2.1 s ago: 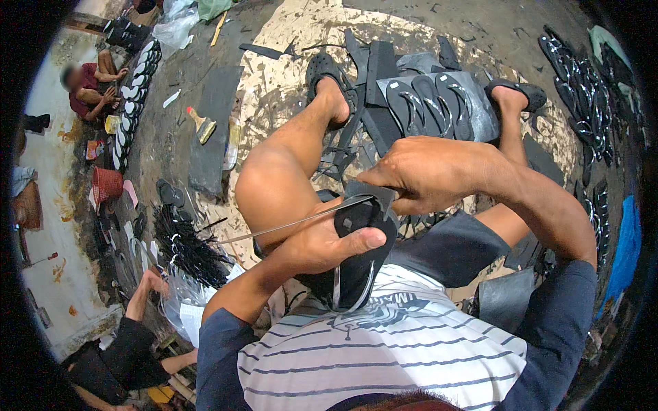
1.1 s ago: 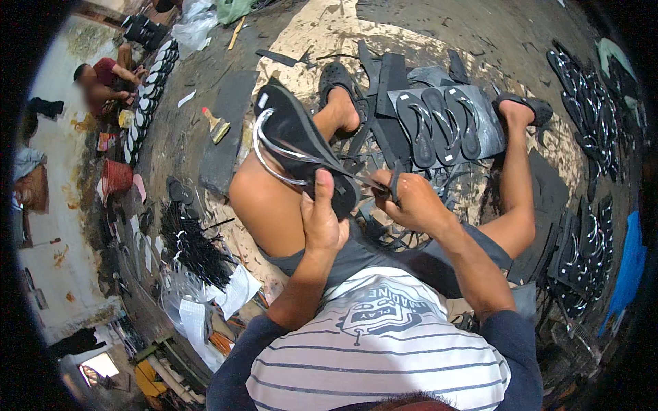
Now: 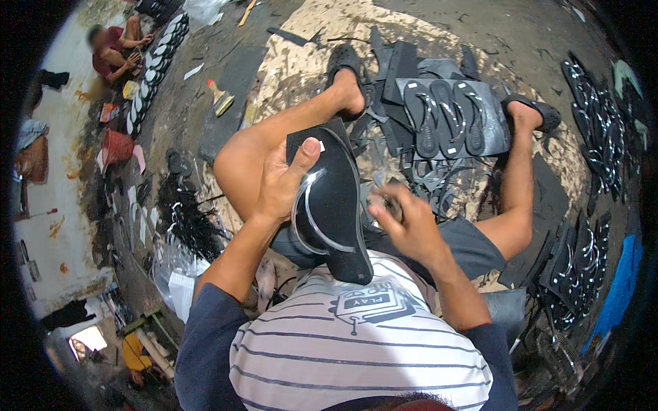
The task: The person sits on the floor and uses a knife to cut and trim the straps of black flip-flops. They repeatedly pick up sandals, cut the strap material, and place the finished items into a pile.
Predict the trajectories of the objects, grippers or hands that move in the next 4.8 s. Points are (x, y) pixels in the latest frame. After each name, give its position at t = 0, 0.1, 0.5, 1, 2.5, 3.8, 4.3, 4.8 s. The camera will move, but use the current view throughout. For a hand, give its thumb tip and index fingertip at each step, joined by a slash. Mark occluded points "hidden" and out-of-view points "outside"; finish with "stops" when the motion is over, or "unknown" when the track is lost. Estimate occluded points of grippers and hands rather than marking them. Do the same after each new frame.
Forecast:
long knife with wooden handle: (372, 185) (364, 198) (325, 159) (384, 132) (558, 190) (423, 155) (432, 118) (444, 54)
black flip-flop with silver straps: (332, 203) (327, 211) (336, 222) (367, 202) (596, 139) hidden hidden hidden
black flip-flop with silver straps: (422, 119) (422, 119) (422, 119) (422, 119) (422, 119) (419, 111) (402, 102) (398, 111)
black flip-flop with silver straps: (447, 118) (447, 118) (447, 118) (447, 118) (447, 118) (447, 115) (438, 116) (434, 121)
left hand: (314, 141)/(323, 144) (313, 151)/(322, 152) (334, 178)/(340, 172) (307, 183)/(339, 176) (418, 137)/(406, 137) (414, 118)/(420, 139) (381, 129)/(388, 153) (370, 132)/(376, 116)
right hand: (377, 208)/(382, 191) (385, 228)/(387, 212) (377, 186)/(366, 162) (414, 155)/(386, 128) (564, 176)/(551, 159) (420, 148)/(423, 133) (413, 104)/(418, 97) (416, 96)/(420, 91)

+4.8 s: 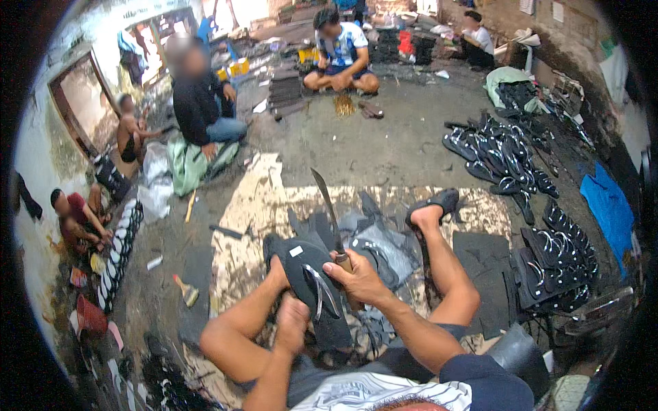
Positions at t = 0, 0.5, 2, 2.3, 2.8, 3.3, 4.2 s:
long knife with wooden handle: (335, 228) (331, 354) (330, 263) (324, 274) (318, 278) (316, 284) (305, 314)
black flip-flop with silver straps: (311, 283) (274, 361) (251, 283) (253, 295) (259, 308) (264, 304) (269, 308)
left hand: (304, 300)/(308, 288) (256, 330)/(266, 323) (295, 305)/(286, 291) (288, 299)/(288, 294) (292, 310)/(288, 306) (291, 311)/(286, 308) (264, 322)/(288, 312)
right hand: (326, 266)/(330, 260) (355, 370)/(347, 354) (330, 310)/(332, 310) (325, 318)/(329, 318) (329, 326)/(331, 325) (329, 326)/(331, 324) (336, 335)/(329, 314)

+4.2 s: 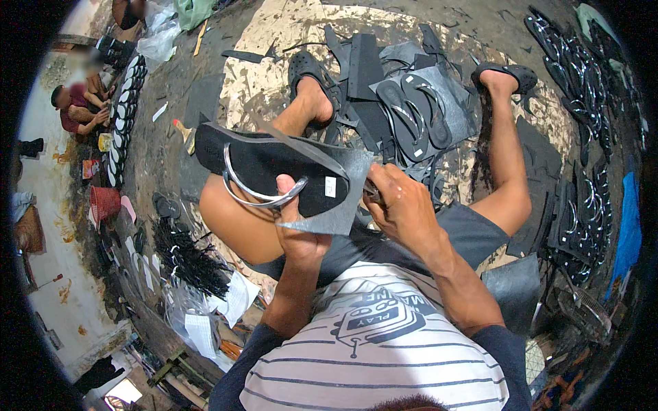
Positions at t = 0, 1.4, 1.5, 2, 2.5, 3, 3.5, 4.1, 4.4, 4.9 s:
long knife with wooden handle: (331, 166) (334, 103) (358, 182) (308, 198) (354, 171) (345, 164) (449, 128) (518, 155) (440, 177) hidden
black flip-flop with silver straps: (276, 173) (327, 217) (312, 236) (312, 252) (349, 245) (281, 166) hidden hidden hidden hidden
black flip-flop with silver straps: (402, 119) (402, 119) (402, 119) (402, 119) (402, 119) (402, 119) (389, 117) (401, 110) (368, 113) (308, 191)
black flip-flop with silver straps: (427, 110) (427, 110) (427, 110) (427, 110) (427, 110) (427, 110) (426, 101) (427, 99) (403, 83) (340, 139)
dark grey rubber sheet: (430, 111) (430, 111) (430, 111) (430, 111) (430, 111) (430, 111) (427, 105) (429, 104) (427, 83) (377, 124)
left hand: (271, 182)/(308, 166) (304, 171)/(312, 157) (288, 180)/(304, 178) (320, 227)/(328, 209) (347, 231)/(358, 210) (289, 159)/(309, 146) (358, 135)/(377, 137) (406, 105)/(392, 104) (369, 93)/(369, 99) (304, 175)/(292, 166)
right hand: (369, 202)/(366, 172) (333, 188)/(339, 160) (354, 205)/(356, 182) (373, 204)/(356, 185) (394, 188)/(349, 167) (380, 208)/(375, 180) (427, 139)/(420, 145) (496, 168)/(500, 157) (434, 207)/(442, 189) (378, 205)/(375, 181)

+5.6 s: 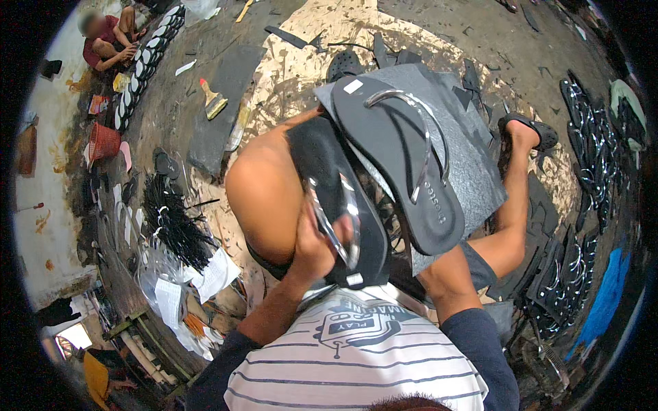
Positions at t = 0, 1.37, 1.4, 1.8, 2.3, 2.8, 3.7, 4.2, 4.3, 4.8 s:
long knife with wooden handle: hidden (334, 213) (333, 214) (374, 193) (396, 162) (344, 164) (366, 57) (360, 227) (355, 223) (330, 176)
black flip-flop with silver straps: (339, 206) (348, 264) (348, 266) (381, 264) (310, 92) (304, 150) (338, 152) (339, 245) (336, 244) (350, 236)
dark grey rubber sheet: (432, 154) (426, 142) stops
left hand: (347, 214)/(333, 185) (360, 251)/(365, 248) (361, 253)/(366, 249) (386, 254)/(388, 238) (359, 130)/(352, 111) (299, 153)/(327, 143) (353, 193)/(348, 175) (312, 172)/(320, 164) (307, 177)/(315, 166) (333, 188)/(333, 177)
right hand: (351, 134)/(359, 115) (402, 226)/(391, 205) (401, 224)/(389, 204) (441, 219)/(405, 189) (394, 189)/(400, 152) (390, 212)/(386, 188) (356, 119)/(359, 109) (374, 253)/(379, 237) (375, 255)/(376, 239) (374, 206)/(371, 186)

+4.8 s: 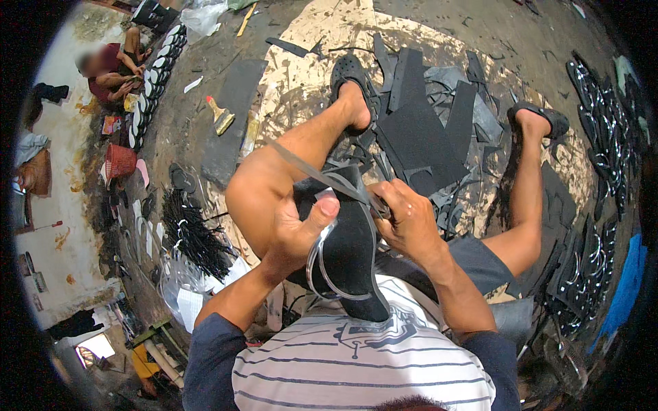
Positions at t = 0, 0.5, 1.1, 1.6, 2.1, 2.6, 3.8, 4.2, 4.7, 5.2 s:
long knife with wooden handle: (334, 185) (337, 193) (428, 138) (446, 104) (404, 170) (376, 154) (462, 142) (409, 186) (420, 108) (477, 105)
black flip-flop with silver straps: (344, 247) (348, 257) (390, 224) (339, 133) (327, 143) (327, 170) hidden hidden hidden hidden
black flip-flop with silver straps: hidden hidden hidden hidden hidden hidden hidden (401, 137) (382, 120) (339, 116)
dark grey rubber sheet: (424, 139) (424, 139) (424, 139) (424, 139) (424, 139) (424, 139) (424, 139) (440, 154) (424, 119) (393, 117)
left hand: (332, 198)/(334, 186) (354, 223)/(358, 216) (373, 193)/(380, 174) (365, 180)/(366, 152) (339, 142)/(360, 125) (345, 176)/(352, 166) (407, 169)/(409, 166) (396, 154)/(395, 152) (404, 183)/(390, 147) (374, 158)/(338, 124)
right hand: (380, 211)/(375, 192) (393, 213)/(376, 193) (445, 203)/(430, 161) (418, 166)/(432, 130) (393, 191)/(398, 157) (407, 199)/(411, 174) (450, 159)/(456, 165) (401, 205)/(408, 197) (419, 167)/(424, 148) (444, 149)/(452, 140)

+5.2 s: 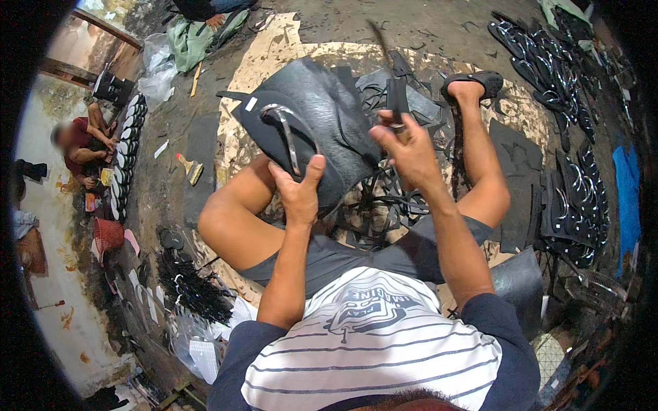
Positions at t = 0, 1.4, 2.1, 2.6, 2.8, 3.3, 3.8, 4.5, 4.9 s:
long knife with wooden handle: (393, 87) (379, 176) (310, 112) (269, 77) (309, 88) (343, 227) (282, 213) (411, 61) (335, 158)
black flip-flop with silver straps: (283, 134) (257, 150) (266, 180) (293, 191) (298, 175) (304, 243) (312, 247) (309, 163) (263, 175)
dark grey rubber sheet: (321, 118) (279, 111) (291, 136) (347, 117) stops
left hand: (318, 157)/(286, 142) (256, 140)/(262, 135) (277, 183)/(271, 171) (315, 213)/(295, 196) (330, 211)/(295, 182) (258, 193)/(277, 192) (301, 219)/(308, 216) (202, 232)/(268, 175) (267, 175)/(284, 163)
right hand: (376, 132)/(384, 124) (383, 190)/(380, 172) (313, 189)/(310, 163) (263, 102)/(271, 102) (301, 148)/(305, 142) (373, 244)/(364, 226) (339, 212)/(313, 193) (391, 151)/(388, 125) (361, 194)/(349, 170)

